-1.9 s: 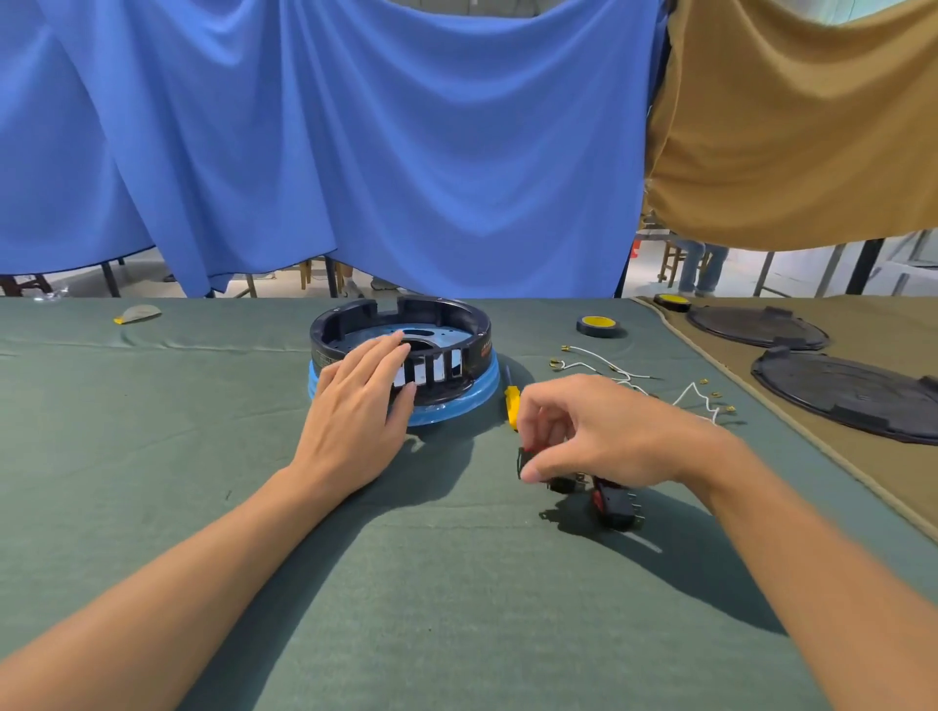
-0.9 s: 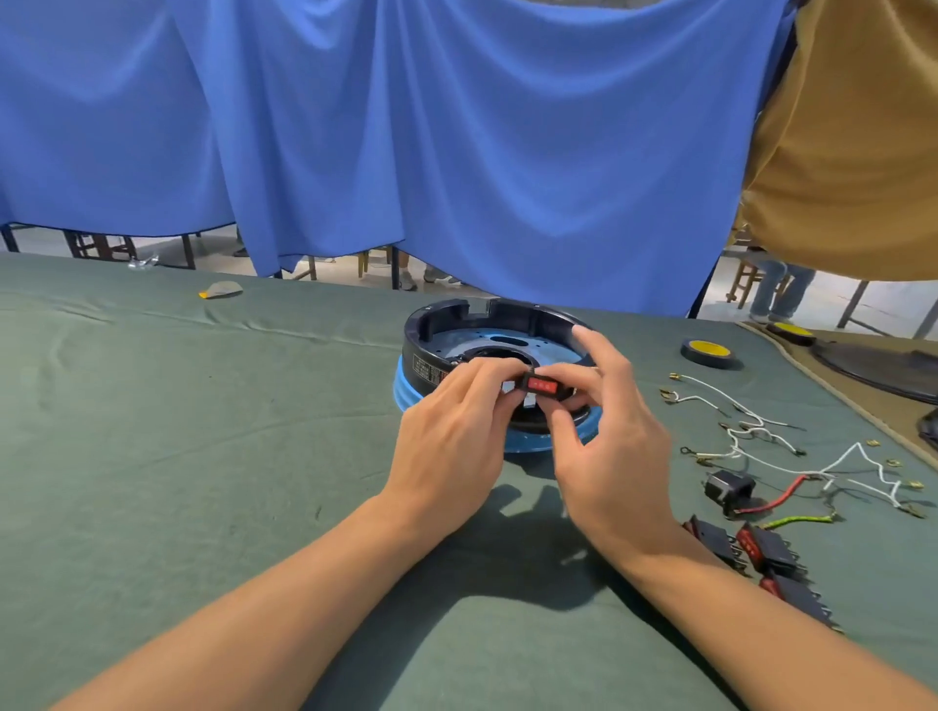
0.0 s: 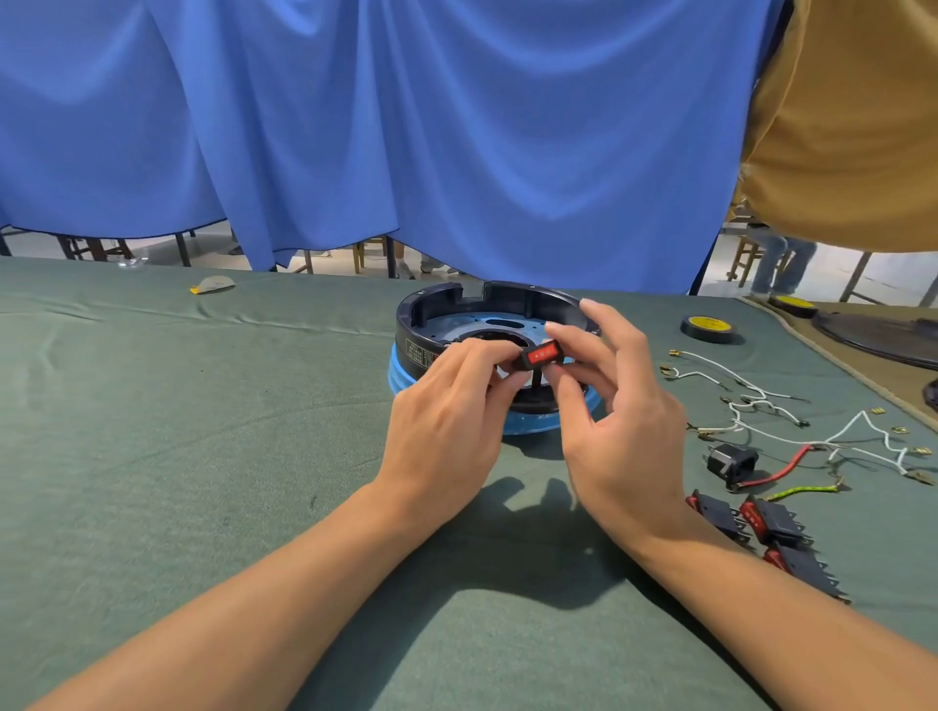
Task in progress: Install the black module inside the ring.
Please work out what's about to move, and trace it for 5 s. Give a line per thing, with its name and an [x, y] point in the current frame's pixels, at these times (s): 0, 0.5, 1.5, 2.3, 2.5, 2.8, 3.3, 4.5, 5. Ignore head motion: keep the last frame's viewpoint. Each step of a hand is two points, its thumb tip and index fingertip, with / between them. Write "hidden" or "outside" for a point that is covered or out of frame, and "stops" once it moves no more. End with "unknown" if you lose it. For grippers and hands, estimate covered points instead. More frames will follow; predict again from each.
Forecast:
red rocker switch: [539, 355] [550, 370] [534, 379] [519, 392] [519, 393] [525, 399] [524, 393] [526, 388] [525, 385]
left hand: [515, 367]/[510, 353] [555, 386]/[523, 360] [469, 367]/[466, 350] [495, 368]/[489, 364] [498, 369]/[492, 364] [514, 370]/[509, 359] [516, 358]/[518, 366] [513, 396]/[512, 363] [505, 394]/[507, 362]
right hand: [555, 369]/[579, 299] [582, 356]/[578, 301] [530, 385]/[541, 368] [512, 393]/[520, 376] [516, 382]/[516, 366] [542, 379]/[525, 363] [532, 365]/[543, 347] [529, 396]/[517, 355] [524, 388]/[514, 351]

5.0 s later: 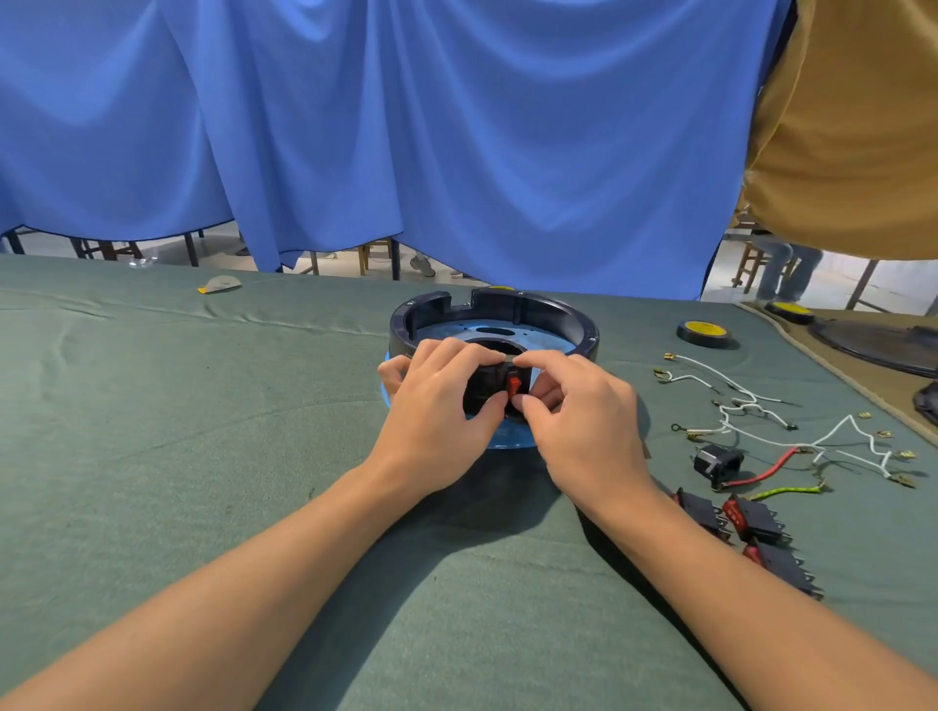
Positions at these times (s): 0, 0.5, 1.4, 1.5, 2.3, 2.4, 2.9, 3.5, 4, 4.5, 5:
black and blue ring housing: [492, 362] [492, 360] [482, 358] [482, 359] [480, 359] [480, 358] [479, 358] [478, 367] [479, 370] stops
red rocker switch: [702, 512] [699, 512] [693, 512] [659, 481] [550, 382] [549, 381] [550, 390] [543, 394] [539, 397] [537, 402] [534, 405]
left hand: [499, 393]/[501, 362] [512, 386]/[489, 367] [494, 382]/[494, 356] [491, 384]/[496, 354] [520, 386]/[526, 378] [514, 386]/[524, 373] [492, 386]/[489, 359] [503, 387]/[496, 373] [510, 391]/[501, 376] [512, 391]/[501, 377] [535, 385]/[502, 377]
right hand: [517, 387]/[508, 351] [565, 385]/[545, 367] [684, 543]/[637, 487] [649, 508]/[614, 458] [544, 407]/[557, 330] [541, 406]/[553, 339] [546, 411]/[539, 357] [543, 415]/[528, 371] [531, 418]/[520, 380] [541, 408]/[521, 369] [543, 397]/[532, 379]

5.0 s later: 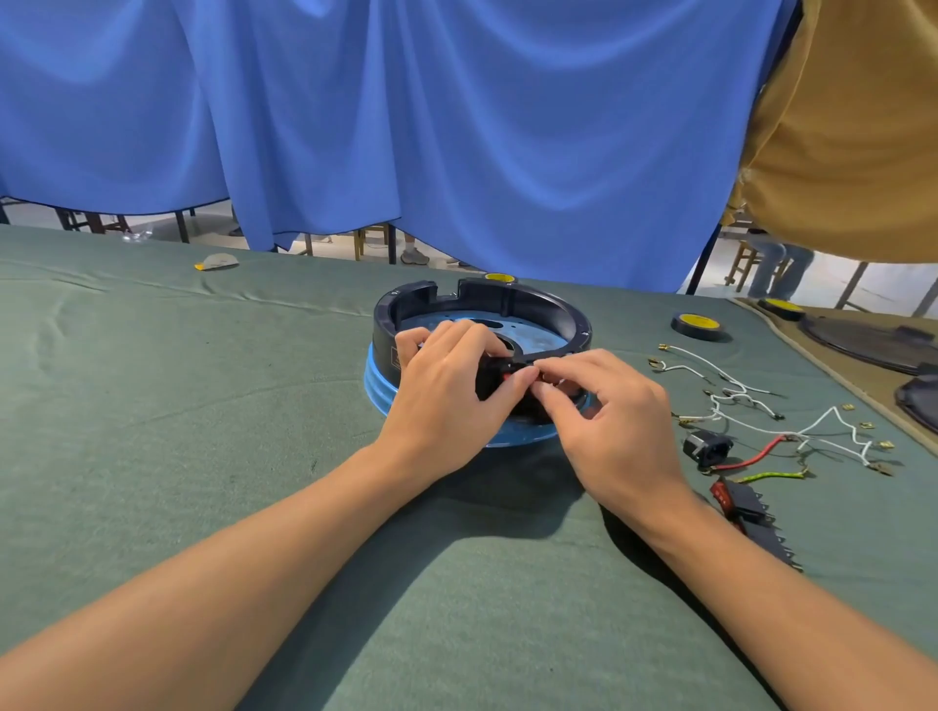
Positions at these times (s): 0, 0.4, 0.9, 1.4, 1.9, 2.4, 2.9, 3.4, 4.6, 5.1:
red rocker switch: [739, 500] [739, 500] [739, 500] [739, 500] [739, 500] [745, 508] [595, 387] [557, 379] [535, 388] [535, 383]
left hand: [536, 367]/[503, 359] [533, 354]/[502, 361] [515, 388]/[498, 364] [521, 390]/[495, 361] [529, 381]/[533, 359] [527, 381]/[534, 356] [532, 385]/[518, 361] [533, 384]/[516, 363] [535, 355]/[509, 370] [537, 386]/[505, 370]
right hand: [542, 380]/[533, 361] [546, 377]/[541, 354] [544, 387]/[537, 348] [543, 386]/[533, 349] [669, 463]/[726, 456] [718, 494]/[733, 470] [596, 395]/[579, 377] [555, 389]/[561, 374] [549, 371]/[541, 343] [550, 367]/[537, 347]

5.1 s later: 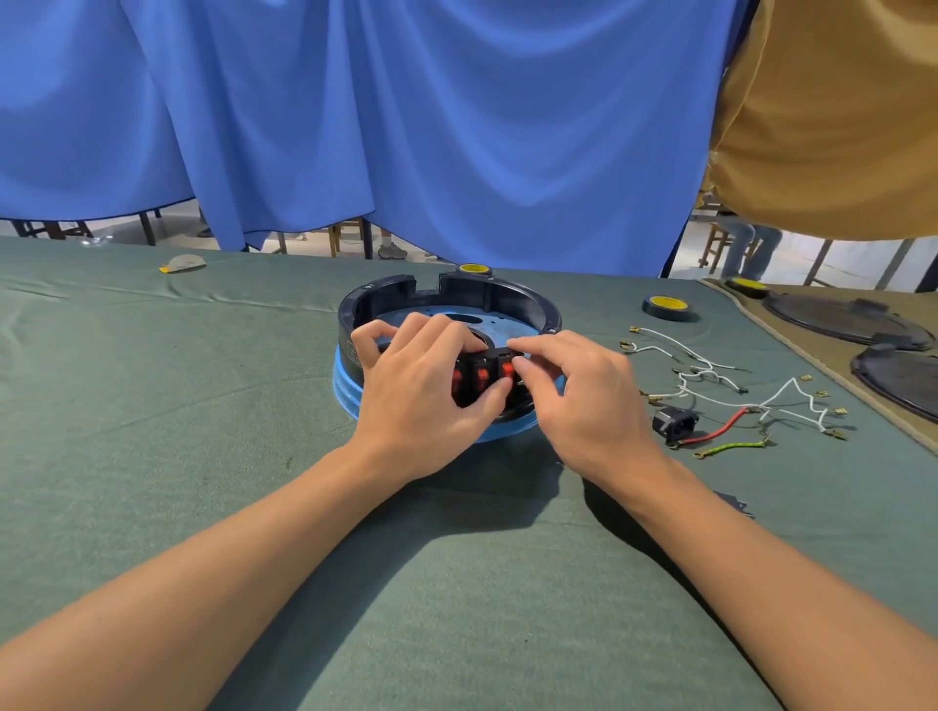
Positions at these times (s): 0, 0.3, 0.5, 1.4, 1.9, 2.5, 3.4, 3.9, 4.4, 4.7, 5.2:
red rocker switch: [733, 503] [726, 504] [721, 504] [700, 506] [586, 400] [547, 372] [536, 374] [526, 379] stops
left hand: [507, 372]/[475, 358] [496, 381]/[475, 363] [494, 379]/[475, 360] [505, 369]/[503, 350] [508, 372]/[502, 350] [508, 373]/[502, 349] [510, 369]/[494, 351] [508, 351]/[484, 359] [507, 348]/[484, 361] [512, 378]/[483, 357] [501, 382]/[481, 355]
right hand: [520, 353]/[507, 334] [515, 379]/[501, 330] [510, 376]/[501, 333] [679, 526]/[657, 481] [556, 357]/[558, 391] [526, 361]/[555, 358] [516, 377]/[533, 353] [526, 362]/[516, 346] [528, 358]/[517, 334] [530, 364]/[513, 338] [528, 371]/[512, 337]

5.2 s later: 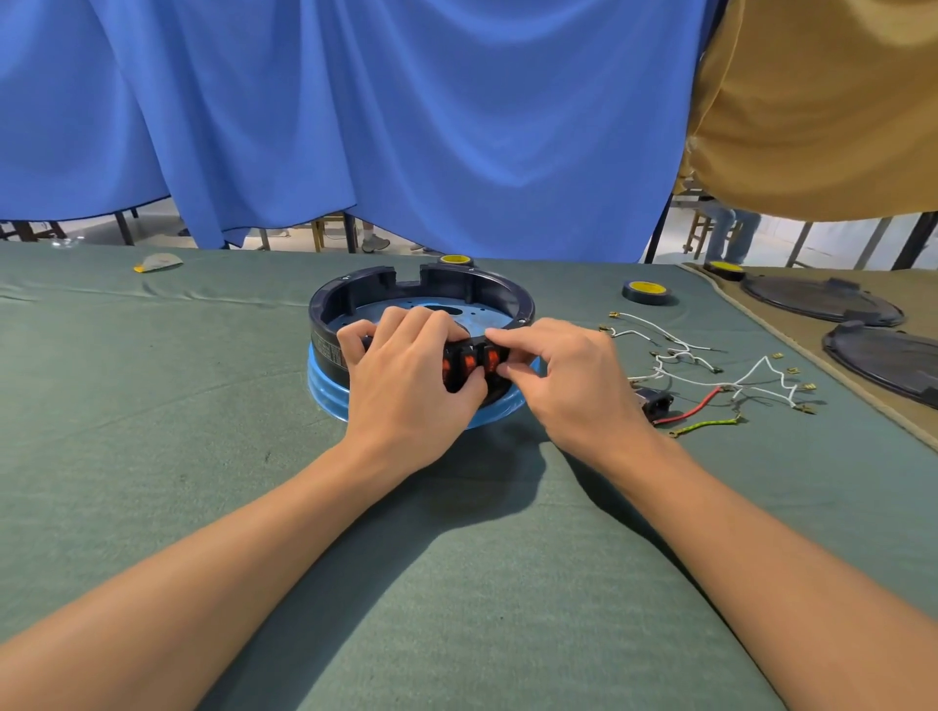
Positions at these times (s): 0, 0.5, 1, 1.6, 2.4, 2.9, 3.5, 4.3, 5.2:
black and blue ring housing: [421, 344] [424, 346] [426, 342] [431, 347] [435, 348] [428, 350] [429, 353] [438, 357] [451, 358]
red rocker switch: [492, 359] [483, 359] [464, 364] [464, 364] hidden hidden hidden hidden hidden
black power socket module: [655, 402] [655, 402] [643, 412] [603, 349] [557, 334] [558, 332] [564, 333] [581, 315] [550, 315]
left hand: [478, 369]/[457, 343] [485, 345]/[457, 349] [471, 331]/[459, 340] [442, 312]/[420, 358] [451, 310]/[440, 351] [511, 338]/[488, 356] [500, 327]/[475, 362] [486, 323]/[450, 377] [537, 328]/[552, 296]
right hand: [504, 358]/[487, 324] [492, 338]/[484, 337] [630, 351]/[621, 356] [575, 326]/[578, 331] [526, 350]/[543, 308] [532, 332]/[549, 302] [538, 338]/[555, 305] [576, 294]/[582, 311] [567, 307]/[559, 310]

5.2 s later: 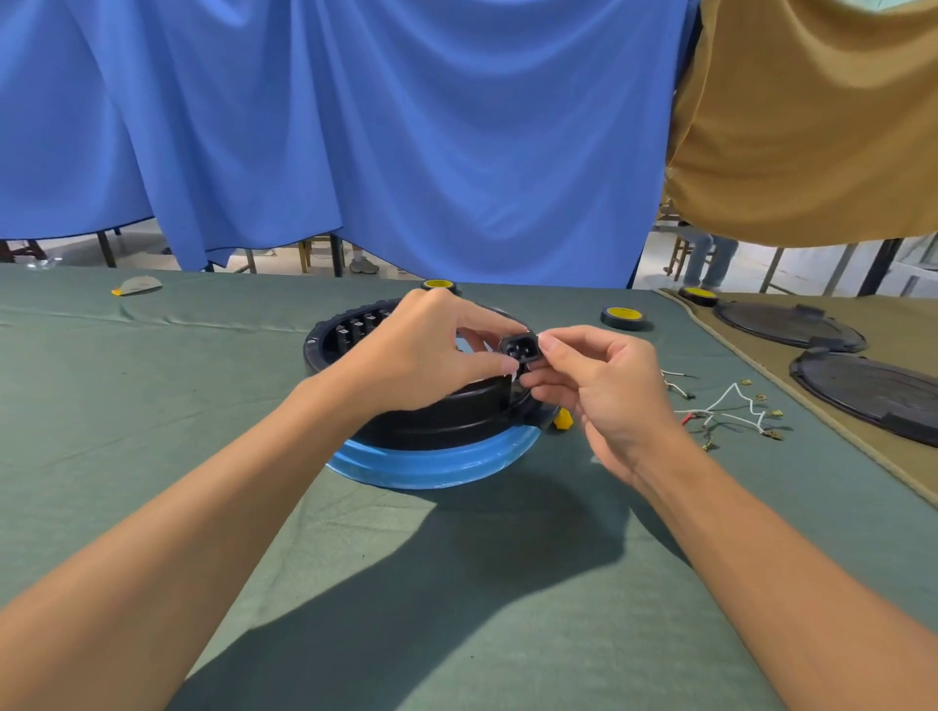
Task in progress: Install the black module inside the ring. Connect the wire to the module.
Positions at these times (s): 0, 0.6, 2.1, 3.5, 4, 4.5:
black power socket module: [522, 349] [517, 357] [518, 360] [516, 381] hidden hidden
left hand: [512, 359]/[527, 328] [504, 337]/[520, 343] [502, 350]/[522, 346] [519, 354]/[500, 374] [510, 370]/[489, 376] [506, 375]/[499, 373]
right hand: [541, 338]/[533, 342] [532, 342]/[523, 338] [534, 341]/[520, 340] [522, 351]/[532, 343] [519, 352]/[532, 345] [566, 344]/[560, 349]

